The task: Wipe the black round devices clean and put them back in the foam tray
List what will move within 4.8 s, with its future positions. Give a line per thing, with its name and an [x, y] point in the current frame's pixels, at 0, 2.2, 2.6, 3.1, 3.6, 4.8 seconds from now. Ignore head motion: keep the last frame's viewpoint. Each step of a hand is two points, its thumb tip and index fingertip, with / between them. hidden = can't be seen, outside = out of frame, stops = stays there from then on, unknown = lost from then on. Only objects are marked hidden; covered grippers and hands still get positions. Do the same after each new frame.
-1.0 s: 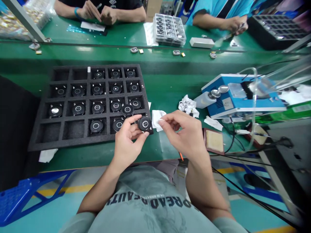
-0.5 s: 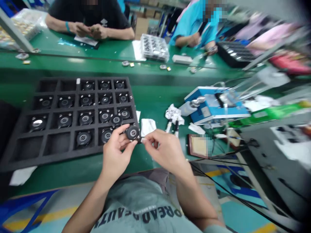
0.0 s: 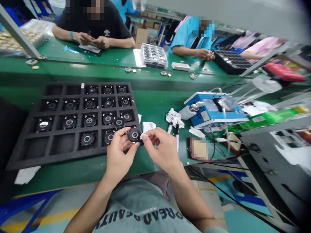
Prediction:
black round device: [135, 135] [136, 146] [136, 140] [137, 138] stops
small white wipe: [142, 137] [136, 142] [137, 136] [139, 133] [136, 135] [145, 140]
left hand: [139, 142]/[130, 130] [138, 156]/[136, 137] [137, 147]/[136, 131] [137, 147]/[137, 130] [138, 147]/[136, 129] [141, 147]/[133, 131]
right hand: [144, 136]/[143, 140] [136, 144]/[135, 141] [140, 135]/[137, 137] [143, 134]/[139, 136] [142, 135]/[137, 137] [148, 139]/[144, 141]

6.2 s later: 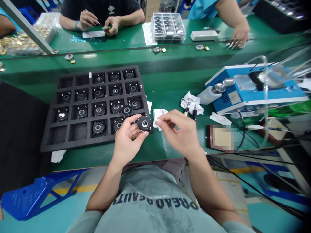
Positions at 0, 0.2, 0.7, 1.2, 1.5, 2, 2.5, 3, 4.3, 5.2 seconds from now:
black round device: [144, 124] [141, 121] [145, 118] [147, 114] [148, 118] [148, 118] [146, 119] [148, 121] [145, 118] [142, 117]
small white wipe: [157, 121] [139, 126] [231, 80] [228, 77] [218, 85] [163, 109] [161, 112] [151, 116] [152, 124] [151, 122]
left hand: [149, 133]/[141, 117] [149, 133]/[141, 118] [151, 127]/[141, 111] [152, 123]/[144, 106] [151, 127]/[145, 110] [152, 128]/[146, 110] [150, 127]/[146, 110] [150, 129]/[149, 112] [150, 127]/[143, 109] [148, 126]/[139, 107]
right hand: [157, 122]/[155, 125] [144, 124]/[142, 126] [224, 79]/[224, 86] [228, 74]/[228, 79] [217, 86]/[216, 86] [166, 108]/[164, 110] [163, 112]/[161, 115] [151, 115]/[148, 118] [158, 124]/[154, 127] [154, 122]/[152, 124]

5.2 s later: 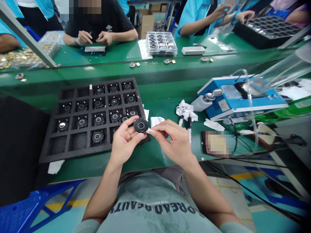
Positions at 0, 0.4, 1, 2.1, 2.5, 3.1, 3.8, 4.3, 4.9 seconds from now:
black round device: [141, 126] [139, 126] [140, 125] [143, 128] [142, 127] [143, 127] [144, 131] [147, 130] [143, 133]
small white wipe: [149, 131] [151, 116] [144, 121] [146, 122] [157, 125] [155, 125] [141, 127] [147, 124] [138, 130]
left hand: [146, 134]/[138, 117] [143, 134]/[137, 117] [148, 136]/[140, 120] [149, 134]/[140, 121] [147, 134]/[139, 121] [149, 134]/[140, 120] [149, 137]/[143, 121] stops
right hand: [152, 130]/[150, 133] [153, 114]/[152, 118] [148, 123]/[146, 126] [150, 121]/[149, 123] [158, 125]/[157, 127] [155, 124]/[155, 126] [147, 124]/[143, 127] [147, 123]/[142, 126] [142, 126]/[138, 128]

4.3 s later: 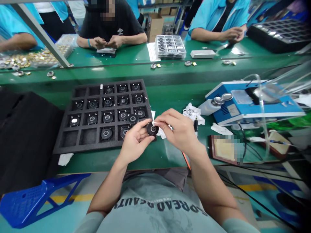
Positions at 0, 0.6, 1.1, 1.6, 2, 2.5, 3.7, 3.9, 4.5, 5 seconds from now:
black round device: [153, 129] [149, 132] [148, 123] [147, 123] [148, 123] [147, 123] [147, 125] [144, 123] [146, 124] [146, 124]
small white wipe: [154, 123] [145, 128] [155, 126] [166, 119] [166, 120] [163, 122] [153, 129] [149, 125] [151, 125] [153, 123]
left hand: [156, 137]/[152, 120] [154, 137]/[152, 120] [153, 132]/[145, 115] [154, 132]/[145, 115] [154, 132]/[145, 116] stops
right hand: [154, 122]/[149, 124] [149, 125]/[145, 127] [157, 126]/[155, 129] [168, 120]/[165, 122] [168, 121]/[166, 124] [166, 122]/[164, 125] [157, 128]/[155, 131] [151, 126]/[150, 130] [153, 125]/[151, 128] [153, 125]/[152, 127]

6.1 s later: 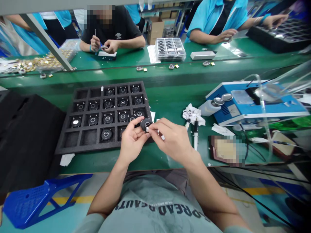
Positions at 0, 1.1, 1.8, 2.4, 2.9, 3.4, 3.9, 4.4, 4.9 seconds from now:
black round device: [146, 124] hidden [87, 141] stops
black round device: [132, 119] [132, 119] [129, 120] [131, 121] [137, 125] [140, 127] [138, 131] [139, 137] [141, 135]
small white wipe: [148, 129] [175, 128] [215, 110] [211, 106] [208, 103] [143, 125] [142, 126] [134, 133] [139, 131]
left hand: [153, 133]/[143, 118] [85, 147]/[86, 137] [132, 126]/[130, 115] [137, 131]/[130, 116] [146, 136]/[135, 119] [147, 136]/[138, 121] [145, 142]/[140, 124] [147, 145]/[142, 127] [146, 145]/[144, 127]
right hand: [154, 128]/[151, 130] [176, 129]/[177, 131] [216, 110]/[215, 111] unknown

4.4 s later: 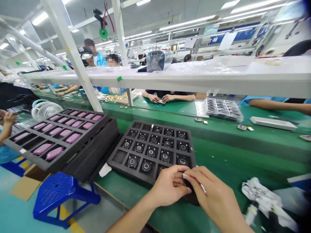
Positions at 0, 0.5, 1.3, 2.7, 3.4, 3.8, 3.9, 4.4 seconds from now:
black round device: [188, 182] [191, 181] [189, 182] [187, 175] [191, 173] [190, 174] [189, 171] [191, 170]
small white wipe: [185, 175] [192, 176] [188, 174] [187, 170] [196, 179] [193, 168] [195, 173] [199, 173]
left hand: [196, 197]/[192, 173] [195, 198]/[194, 174] [194, 198]/[193, 174] [195, 186]/[194, 168] [198, 185]/[187, 166] [201, 189]/[189, 168] [200, 186]/[186, 165] [200, 186]/[185, 163]
right hand: [193, 176]/[188, 176] [193, 176]/[188, 175] [194, 175]/[189, 174] [191, 172]/[188, 173] [197, 179]/[195, 181] [198, 171]/[195, 174] [199, 175]/[196, 177] [202, 175]/[200, 176]

